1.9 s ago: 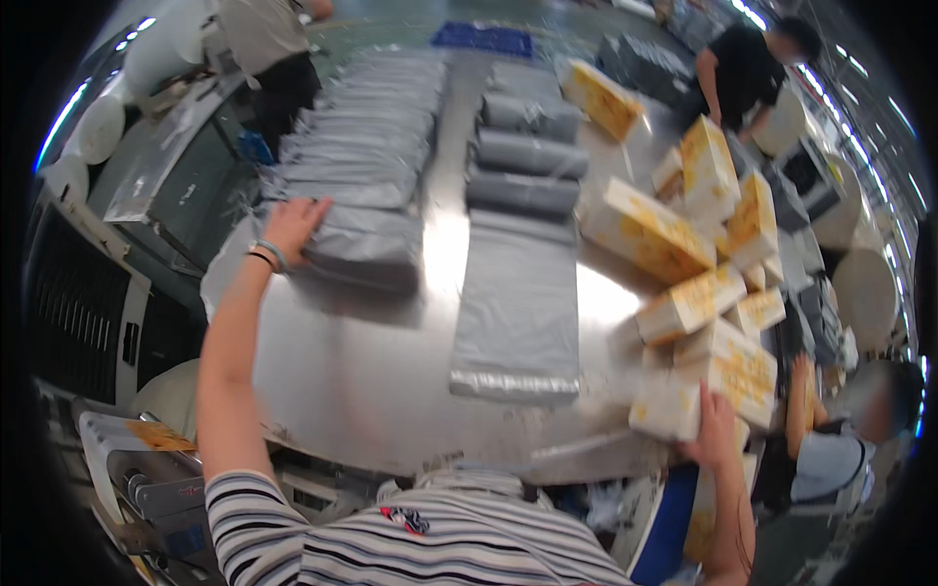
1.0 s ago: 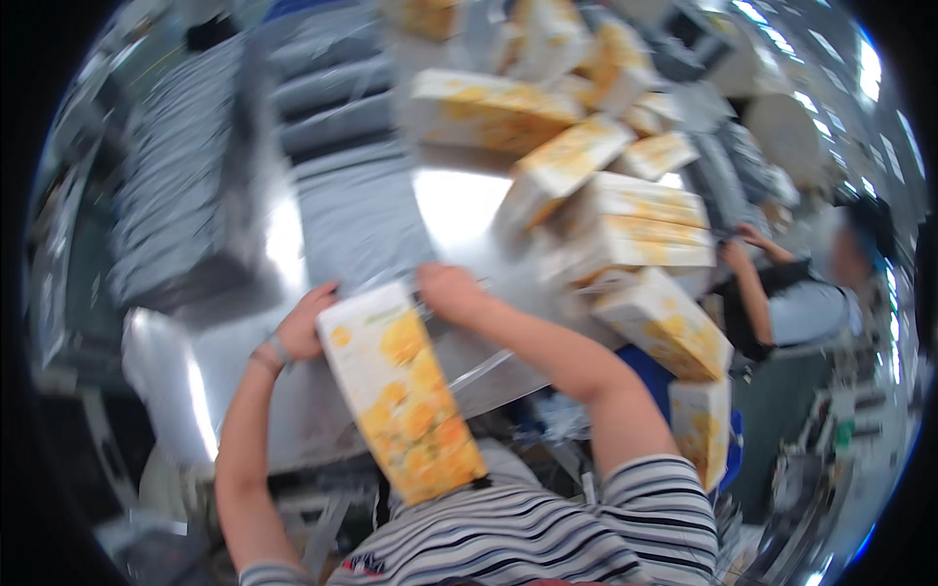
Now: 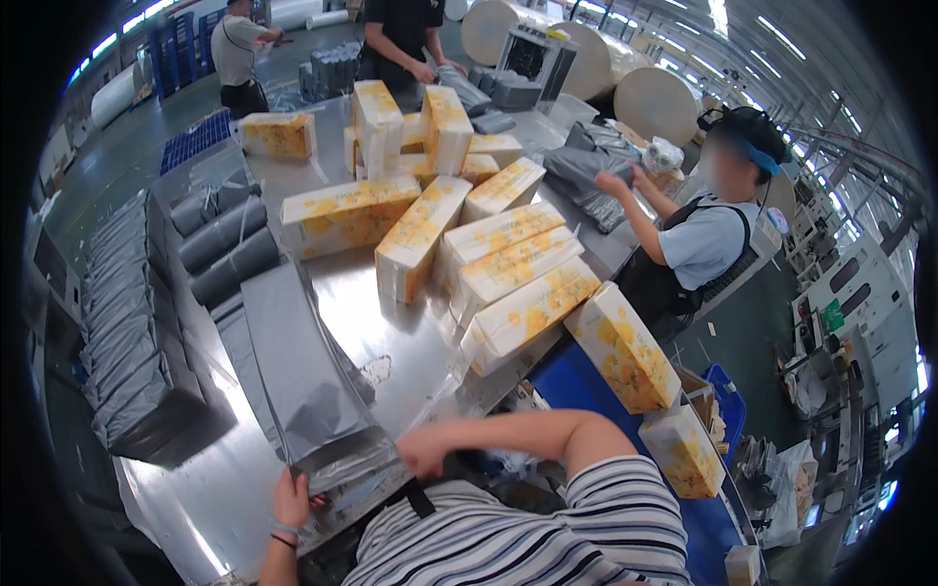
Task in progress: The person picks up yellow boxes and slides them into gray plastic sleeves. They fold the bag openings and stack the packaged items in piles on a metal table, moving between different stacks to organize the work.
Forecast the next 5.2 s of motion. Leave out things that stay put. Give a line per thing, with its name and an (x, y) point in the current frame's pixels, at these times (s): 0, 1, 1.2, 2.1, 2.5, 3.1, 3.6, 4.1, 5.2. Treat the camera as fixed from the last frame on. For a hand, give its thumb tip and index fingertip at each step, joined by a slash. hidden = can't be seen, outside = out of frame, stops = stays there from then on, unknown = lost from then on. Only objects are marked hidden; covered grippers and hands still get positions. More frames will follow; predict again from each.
gray plastic sleeve: (300, 366) (304, 375) (308, 376) (320, 392) (308, 379) (301, 372) (169, 450) (166, 459) (166, 459)
yellow floral box: hidden hidden hidden hidden hidden (565, 380) (572, 351) (307, 407) (371, 480)
gray plastic sleeve: (242, 352) (242, 352) (242, 352) (242, 352) (242, 352) (242, 352) (242, 352) (242, 352) (289, 372)
left hand: (303, 478)/(304, 473) (326, 493)/(325, 491) (325, 494)/(323, 493) (312, 510)/(315, 503) (303, 479)/(308, 469) (297, 402)/(277, 395) (144, 488)/(130, 430) (315, 403)/(296, 373) (317, 464)/(315, 463)
right hand: (418, 471)/(425, 471) (327, 486)/(321, 472) (333, 450)/(326, 446) (503, 497)/(495, 498) (406, 435)/(393, 432) (363, 425)/(360, 394) (572, 342)/(567, 285) (314, 298)/(333, 290) (381, 409)/(385, 407)

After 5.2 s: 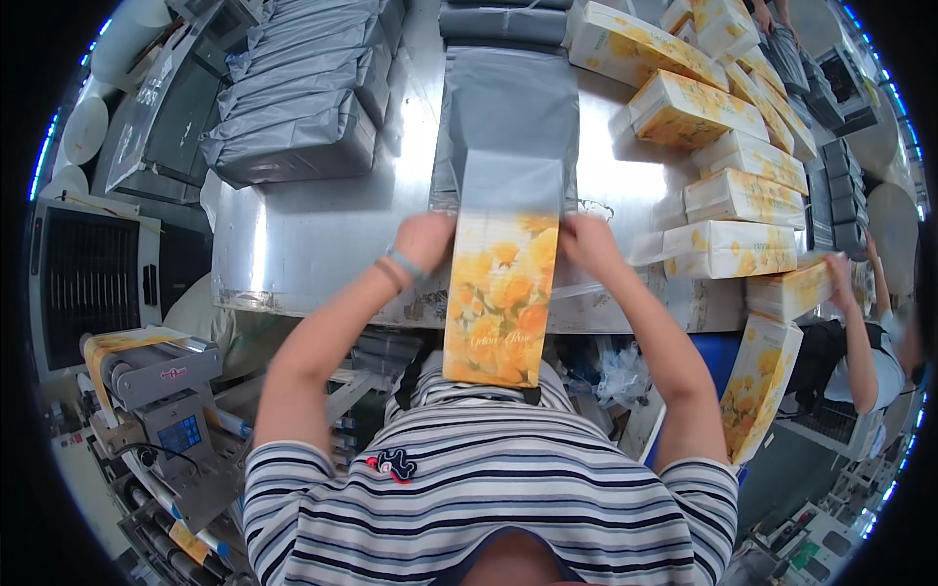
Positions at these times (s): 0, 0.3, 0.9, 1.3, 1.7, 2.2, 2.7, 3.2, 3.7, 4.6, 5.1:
gray plastic sleeve: (510, 139) (519, 172) (523, 160) (521, 166) (521, 158) (522, 152) (520, 148) (521, 164) (517, 157) (285, 189) (285, 189)
yellow floral box: hidden hidden (691, 447) (691, 447) (666, 380) (692, 358) (706, 163) stops
yellow floral box: hidden hidden hidden hidden hidden hidden (749, 287) (749, 287) (749, 287) (742, 274) (577, 243)
left hand: (453, 240)/(452, 237) (450, 259)/(440, 271) (446, 260)/(455, 264) (444, 217)/(475, 209) (446, 220)/(455, 216) (444, 236)/(449, 230) (440, 237)/(447, 230) (443, 230)/(440, 234) (485, 171)/(455, 151) (406, 277)/(440, 231) (499, 316)/(493, 245)
right hand: (557, 238)/(560, 238) (567, 295)/(572, 301) (490, 241)/(484, 242) (623, 285)/(610, 257) (660, 355)/(721, 342) (690, 354)/(723, 294) (624, 123)/(618, 94) (582, 246)/(576, 255) (558, 214)/(570, 201) (722, 296)/(768, 275) (543, 359)/(590, 308)

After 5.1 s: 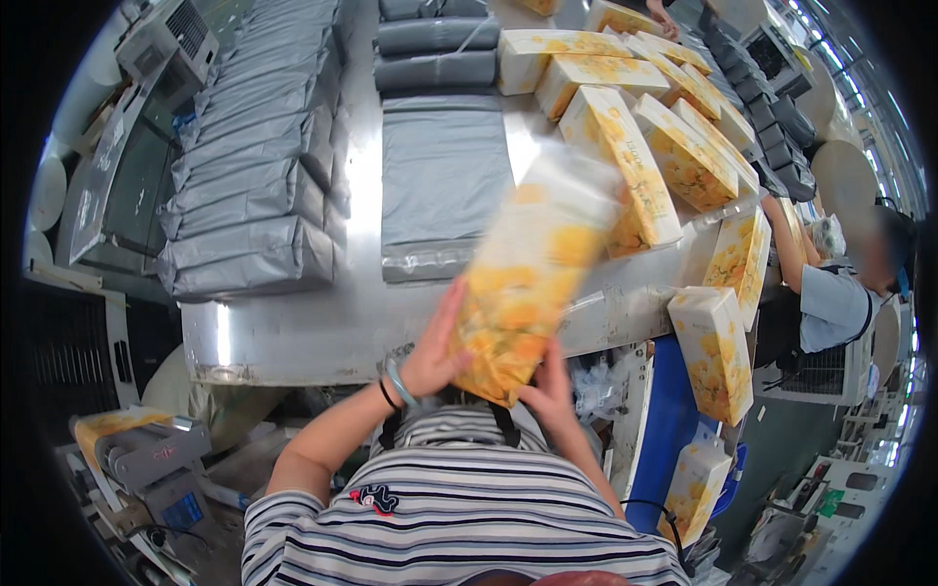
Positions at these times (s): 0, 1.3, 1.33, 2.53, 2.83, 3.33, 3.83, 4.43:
gray wrapped package: (252, 151) (252, 151) (252, 151) (252, 151) (252, 151) (252, 151) (252, 151) (266, 167)
gray plastic sleeve: (443, 183) (450, 291) (448, 271) (465, 194) (449, 202) (436, 239) (246, 321) (229, 329)
left hand: (468, 355)/(452, 290) (388, 377)/(392, 366) (388, 360)/(391, 351) (403, 295)/(420, 287) (392, 269)/(394, 276) (414, 299)/(393, 223) (234, 341)/(227, 283) (267, 379)/(263, 370)
right hand: (517, 387)/(552, 332) (505, 384)/(510, 382) (509, 373)/(514, 372) (532, 309)/(517, 298) (495, 264)/(492, 268) (465, 309)/(467, 278) (333, 350)/(332, 361) (333, 152)/(342, 151)

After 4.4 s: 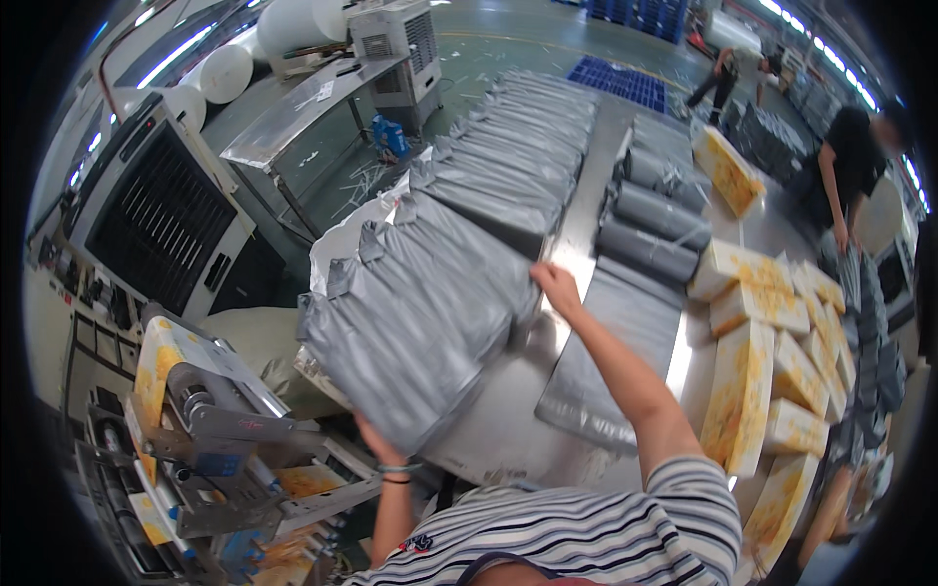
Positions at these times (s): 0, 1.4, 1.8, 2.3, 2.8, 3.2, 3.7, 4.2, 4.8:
yellow floral box: hidden (752, 454) (731, 492) (668, 449) (569, 480) (579, 483) (575, 464) (587, 464) (576, 477)
gray plastic sleeve: (616, 352) (616, 352) (616, 352) (616, 352) (611, 332) (610, 306) (609, 305) (613, 326) (601, 348)
left hand: (365, 413)/(361, 401) (584, 396)/(603, 361) (579, 399)/(603, 370) (572, 446)/(582, 410) (560, 381)/(568, 369) (556, 397)/(557, 390) (556, 360)/(553, 354) (563, 357)/(566, 348) (531, 412)/(529, 409)
right hand: (527, 269)/(530, 269) (605, 312)/(608, 306) (700, 494)/(747, 488) (635, 498)/(665, 470) (632, 401)/(635, 396) (633, 417)/(638, 408) (621, 399)/(640, 373) (645, 376)/(648, 371) (622, 451)/(621, 446)

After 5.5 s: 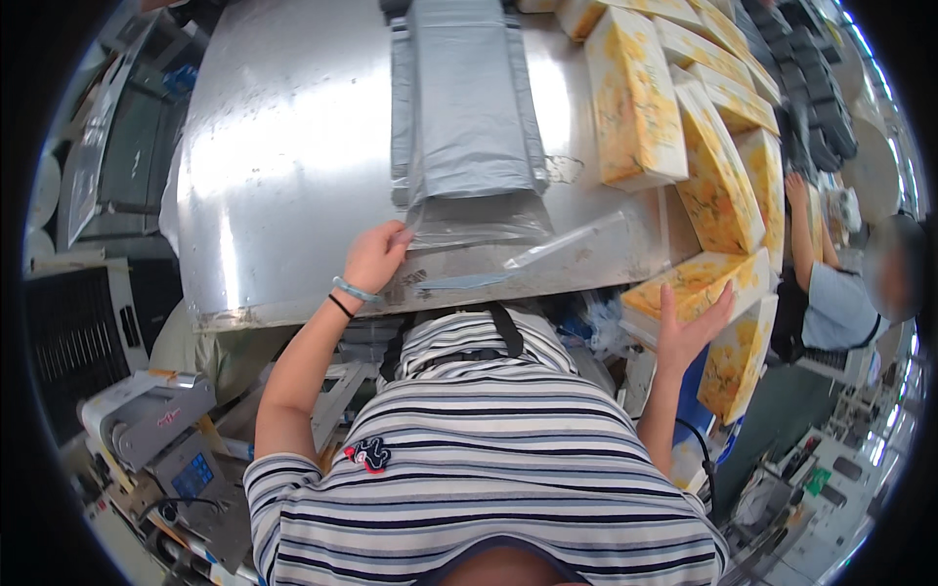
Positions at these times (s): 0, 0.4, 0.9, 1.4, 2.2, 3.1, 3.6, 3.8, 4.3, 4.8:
yellow floral box: (635, 100) (635, 100) (649, 67) outside hidden hidden hidden hidden hidden hidden
gray plastic sleeve: (469, 117) (473, 99) (473, 99) (473, 99) (475, 122) (480, 111) (471, 109) (466, 95) (462, 120) (263, 104)
yellow floral box: (696, 290) (692, 278) (698, 180) (701, 56) (703, 47) hidden hidden hidden hidden hidden
left hand: (409, 236)/(402, 245) (430, 293)/(428, 286) (632, 166)/(613, 94) (646, 74)/(661, 77) (423, 233)/(410, 203) (417, 235)/(423, 239) (394, 193)/(426, 176) (398, 200)/(418, 186) (386, 208)/(394, 209) (390, 163)/(361, 138)
right hand: (666, 283)/(720, 273) (749, 285)/(756, 293) (698, 180)/(703, 190) (690, 55)/(693, 56) (589, 344)/(590, 318) (462, 210)/(459, 202) (543, 238)/(525, 221) (509, 201)/(494, 185) (539, 201)/(538, 207) (540, 153)/(547, 134)

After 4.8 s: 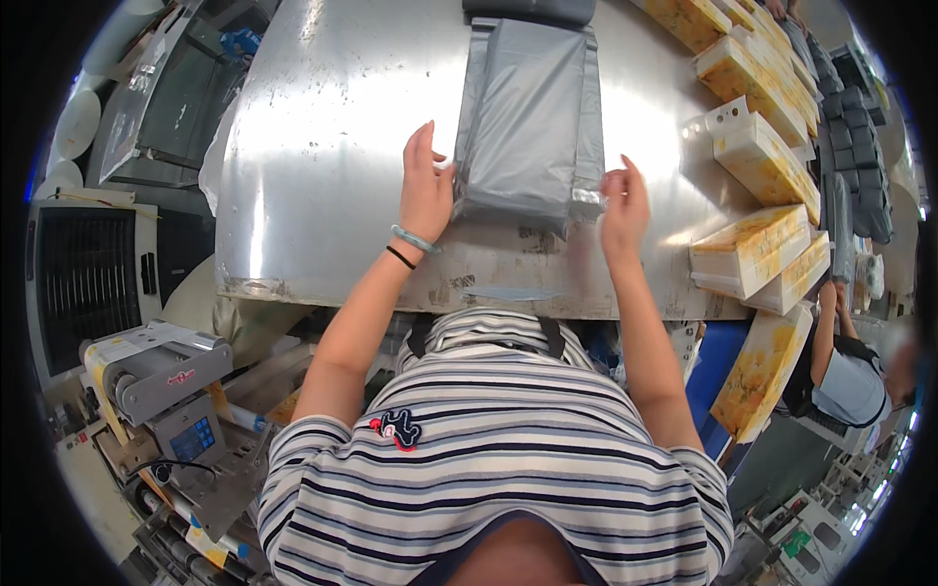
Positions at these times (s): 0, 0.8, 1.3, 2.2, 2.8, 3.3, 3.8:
yellow floral box: (749, 251) (708, 201) (508, 258) hidden hidden hidden hidden
gray plastic sleeve: (589, 125) (589, 125) (589, 125) (536, 236) (532, 139) (543, 148) (525, 134)
left hand: (453, 160)/(426, 130) (433, 101)/(436, 40) (453, 213)/(442, 186) (455, 309)/(448, 305) (461, 255)/(466, 259) (449, 214)/(470, 195) (458, 183)/(460, 208)
right hand: (602, 174)/(609, 156) (723, 236)/(725, 179) (567, 232)/(563, 219) (578, 328)/(572, 324) (482, 249)/(486, 231) (620, 340)/(607, 321) (570, 210)/(565, 213)

